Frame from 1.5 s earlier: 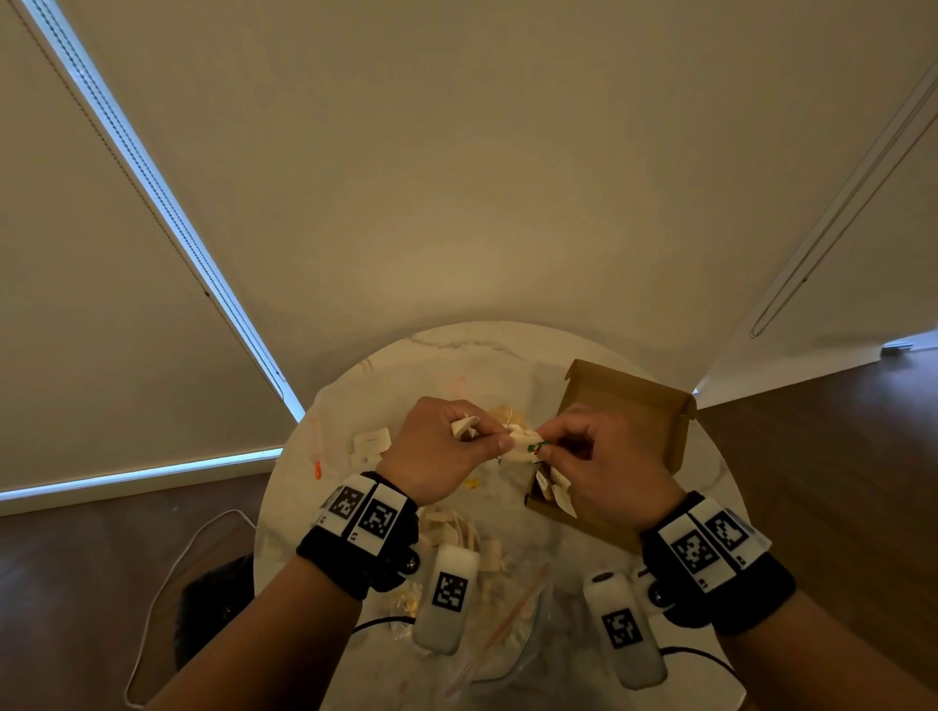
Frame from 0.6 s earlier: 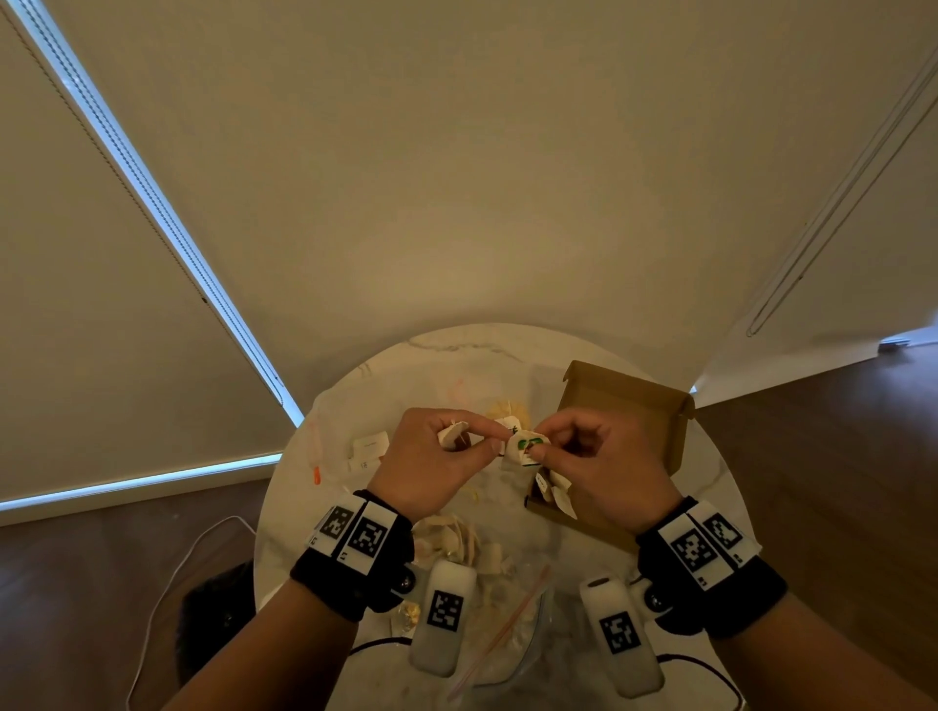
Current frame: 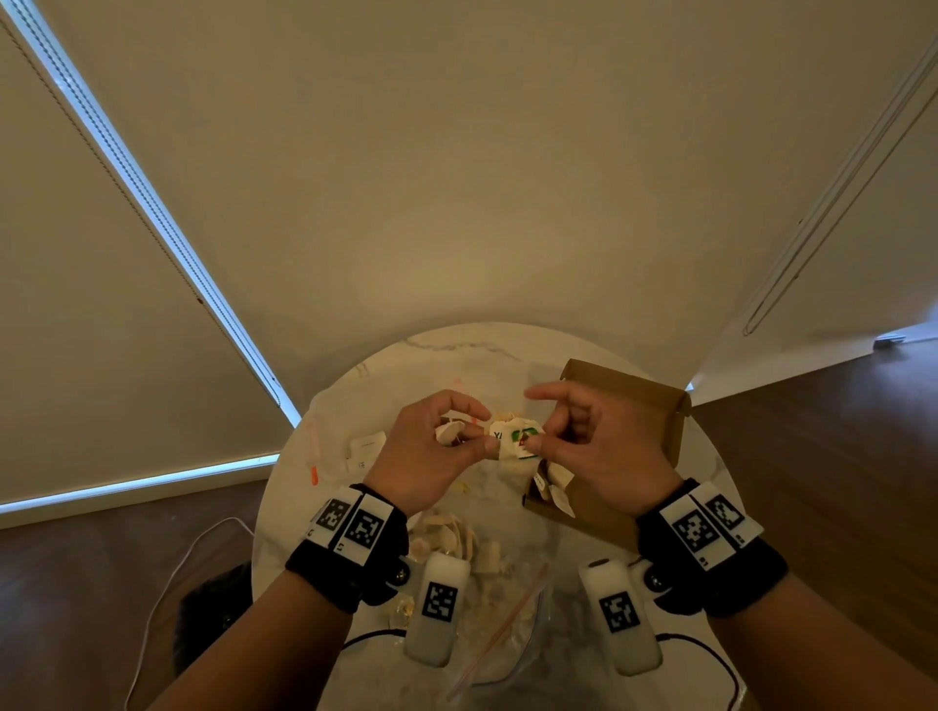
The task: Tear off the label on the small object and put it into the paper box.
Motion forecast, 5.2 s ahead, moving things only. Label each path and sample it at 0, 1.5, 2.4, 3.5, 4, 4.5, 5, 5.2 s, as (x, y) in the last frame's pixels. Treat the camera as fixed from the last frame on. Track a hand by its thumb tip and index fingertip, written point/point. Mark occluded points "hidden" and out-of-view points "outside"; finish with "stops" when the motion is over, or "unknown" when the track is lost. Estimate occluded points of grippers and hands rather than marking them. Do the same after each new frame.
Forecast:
tea bag with green label: (514, 437) (589, 510) hidden hidden hidden hidden hidden hidden
white tea bag with yellow label: (451, 430) (463, 449) (497, 450) (490, 419) (495, 422) (503, 466) stops
left hand: (495, 441)/(484, 419) (469, 457)/(483, 439) (513, 478)/(517, 430) (474, 408)/(475, 412) (477, 406)/(478, 406) (489, 448)/(490, 449) (492, 443)/(492, 447) (493, 435)/(491, 441)
right hand: (526, 442)/(527, 406) (599, 503)/(584, 509) (507, 446)/(508, 444) (502, 507)/(489, 514) (511, 500)/(508, 495) (518, 428)/(515, 427) (498, 425)/(493, 424) (502, 439)/(499, 436)

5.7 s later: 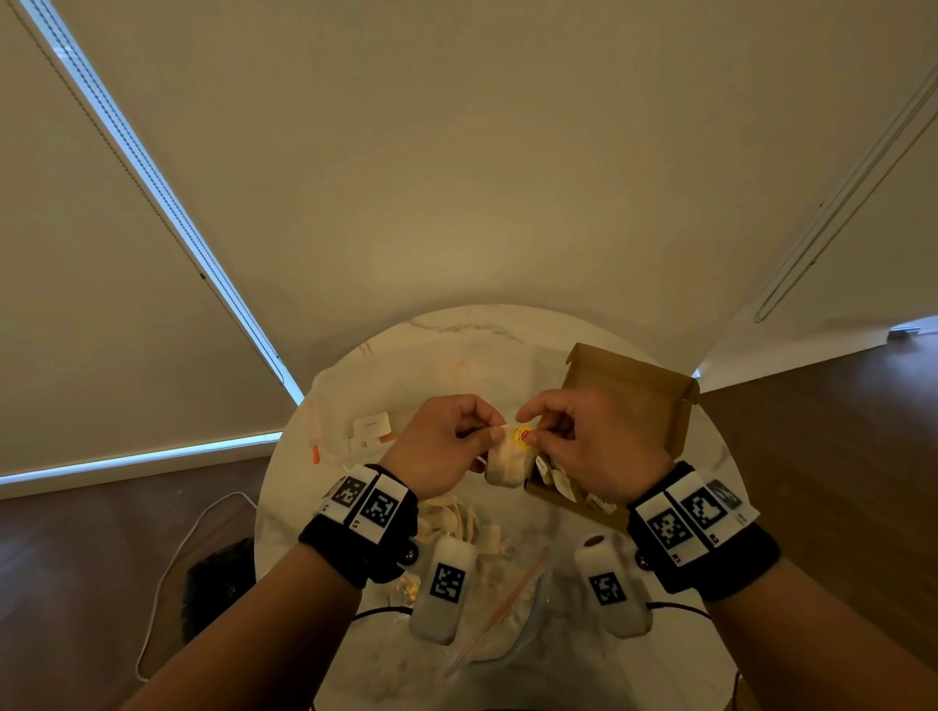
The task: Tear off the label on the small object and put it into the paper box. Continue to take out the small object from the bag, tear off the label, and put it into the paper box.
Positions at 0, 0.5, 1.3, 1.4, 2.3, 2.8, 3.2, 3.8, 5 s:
white tea bag with yellow label: (510, 456) (513, 456) (529, 452) (545, 445) (603, 482) stops
clear zip bag of tea bags: (491, 583) (491, 583) (491, 583) (491, 583) (491, 583) (491, 583) (478, 561) (473, 559) (490, 593)
left hand: (497, 429)/(500, 433) (500, 431)/(503, 432) (527, 431)/(521, 425) (535, 432)/(527, 419) (489, 451)/(493, 450) (501, 548)/(497, 542) (482, 598)/(484, 560) (470, 578)/(481, 585) (529, 534)/(521, 461)
right hand: (524, 431)/(515, 418) (522, 434)/(530, 432) (533, 427)/(533, 426) (546, 423)/(547, 422) (594, 491)/(597, 489) (600, 485)/(592, 478) (512, 609)/(508, 606) (494, 606)/(487, 567) (526, 449)/(529, 432)

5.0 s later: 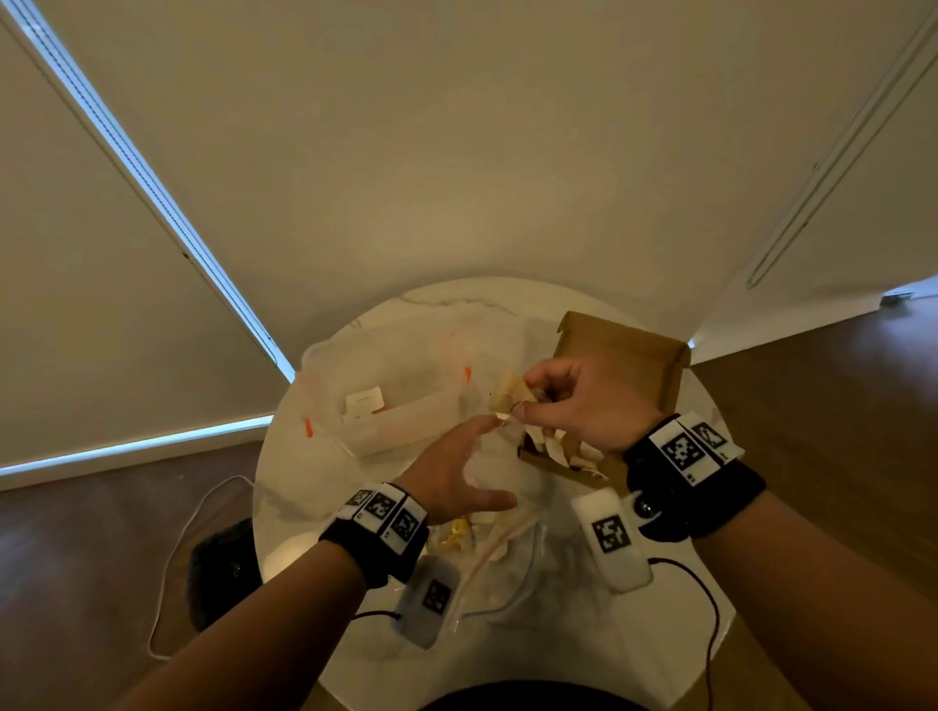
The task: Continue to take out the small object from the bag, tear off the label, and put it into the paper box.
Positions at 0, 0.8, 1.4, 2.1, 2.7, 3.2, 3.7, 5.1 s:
tan tea bag with red label: (513, 394) (499, 434) (483, 405) (455, 405) (472, 414) (488, 413) (489, 393) hidden
plain white tea bag: hidden hidden (504, 424) (533, 393) (495, 427) (514, 410) (511, 418) hidden
left hand: (519, 494)/(510, 425) (482, 415)/(484, 423) (478, 393)/(483, 396) (454, 387)/(465, 400) (476, 390)/(487, 405) (454, 395)/(474, 398) (483, 396)/(478, 395) (435, 330)/(511, 389)
right hand: (513, 410)/(516, 394) (496, 417)/(495, 408) (489, 455)/(487, 405) (548, 388)/(536, 385) (487, 408)/(481, 404) (504, 394)/(499, 391) (518, 406)/(518, 399) (455, 404)/(449, 393)

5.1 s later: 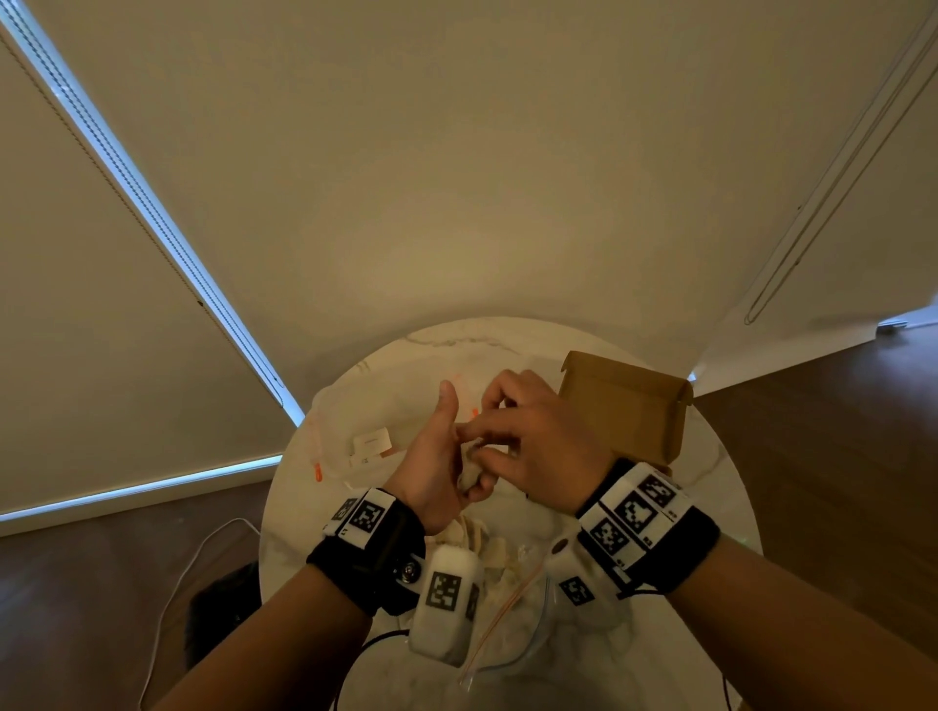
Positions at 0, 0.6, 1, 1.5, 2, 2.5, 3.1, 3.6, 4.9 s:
tan tea bag with red label: hidden (471, 428) (506, 420) (561, 426) (631, 492) (629, 507) (627, 510) (627, 510) hidden
plain white tea bag: hidden (515, 436) (517, 453) (556, 451) (630, 497) (634, 514) (641, 525) (641, 525) hidden
clear zip bag of tea bags: (498, 594) (498, 594) (498, 594) (498, 594) (498, 594) (498, 594) (480, 556) (465, 540) (507, 618)
left hand: (449, 379)/(523, 435) (461, 416)/(474, 419) (504, 445)/(504, 431) (535, 435)/(524, 418) (498, 467)/(498, 468) (494, 496)/(492, 497) (468, 586)/(486, 565) (466, 589)/(489, 556) (504, 556)/(503, 501)
right hand: (469, 451)/(463, 440) (515, 424)/(514, 416) (515, 424)/(516, 419) (561, 433)/(559, 426) (631, 487)/(634, 485) (639, 504)/(624, 500) (509, 617)/(495, 583) (483, 548)/(479, 569) (548, 471)/(548, 473)

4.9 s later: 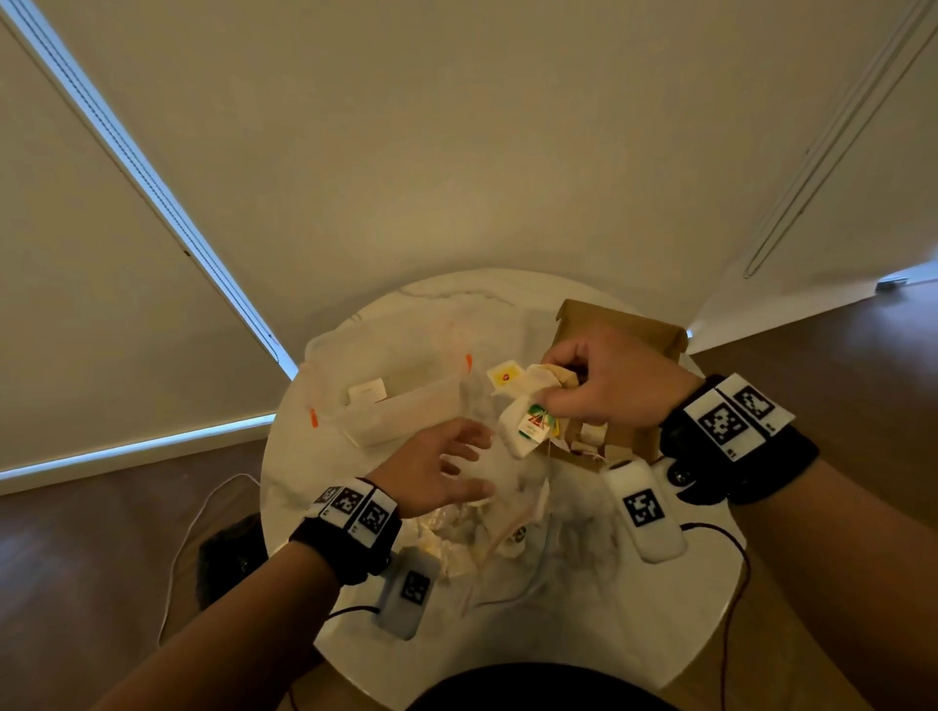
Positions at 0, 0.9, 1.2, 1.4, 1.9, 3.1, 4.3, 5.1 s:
bunch of tea bags with colored labels: (529, 406) (496, 370) (494, 400) (488, 398) (487, 393) (465, 372) (464, 375) (471, 387)
pale tea bag with green and red label: hidden hidden hidden hidden hidden (506, 368) (506, 353) (539, 359)
left hand: (494, 487)/(493, 437) (487, 420)/(525, 399) (518, 416)/(521, 385) (521, 420)/(519, 392) (506, 406)/(508, 402) (479, 370)/(489, 371) (486, 375)/(497, 374) (492, 388)/(493, 389)
right hand: (536, 400)/(535, 402) (500, 353)/(503, 361) (503, 394)/(510, 402) (497, 396)/(511, 400) (519, 373)/(524, 387) (526, 366)/(517, 351) (492, 343)/(489, 326) (553, 350)/(548, 344)

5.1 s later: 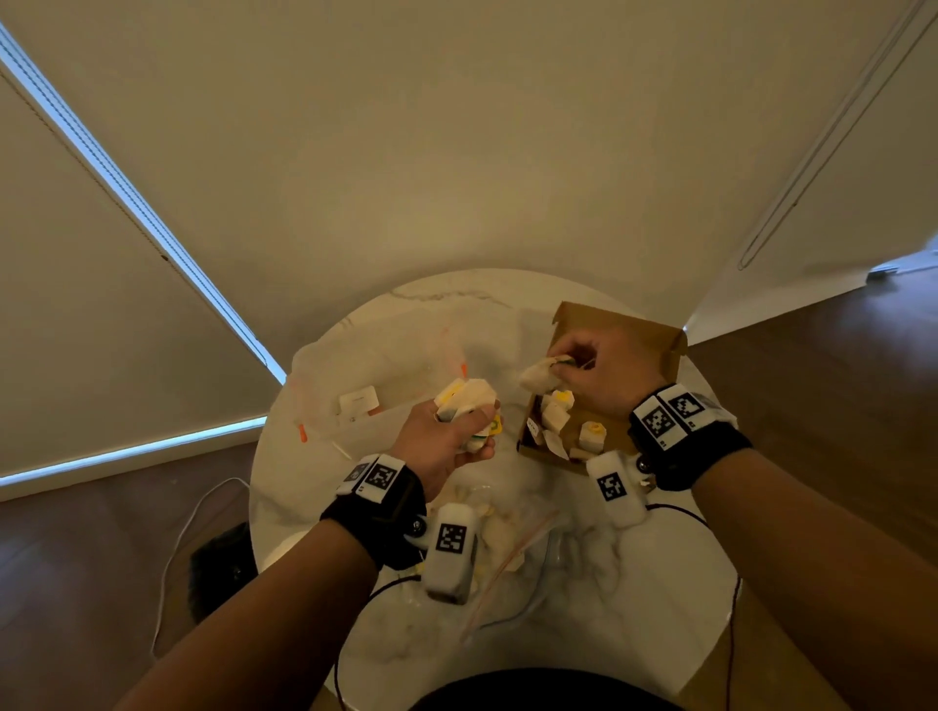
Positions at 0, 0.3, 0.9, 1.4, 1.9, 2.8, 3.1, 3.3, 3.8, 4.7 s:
bunch of tea bags with colored labels: (469, 406) (488, 410) (509, 412) (485, 417) (473, 421) (451, 432) (459, 430) (462, 430) (477, 427) (482, 419)
pale tea bag with green and red label: (539, 375) (603, 412) (599, 434) hidden hidden hidden hidden hidden hidden hidden
white tea bag with yellow tag: hidden hidden hidden (499, 397) (506, 372) (533, 338) (500, 426) (493, 434) (536, 368) (568, 436)
left hand: (491, 408)/(492, 407) (510, 413)/(510, 411) (532, 416)/(528, 415) (510, 437)/(510, 423) (502, 436)/(504, 422) (475, 454)/(484, 438) (483, 448)/(486, 442) (490, 451)/(498, 444) (487, 443)/(488, 393) (497, 432)/(495, 419)
right hand: (554, 365)/(548, 359) (613, 402)/(607, 397) (598, 416)/(595, 418) (502, 387)/(501, 385) (516, 352)/(516, 350) (547, 316)/(544, 314) (496, 411)/(488, 407) (478, 420)/(469, 415) (540, 355)/(526, 337) (566, 439)/(570, 437)

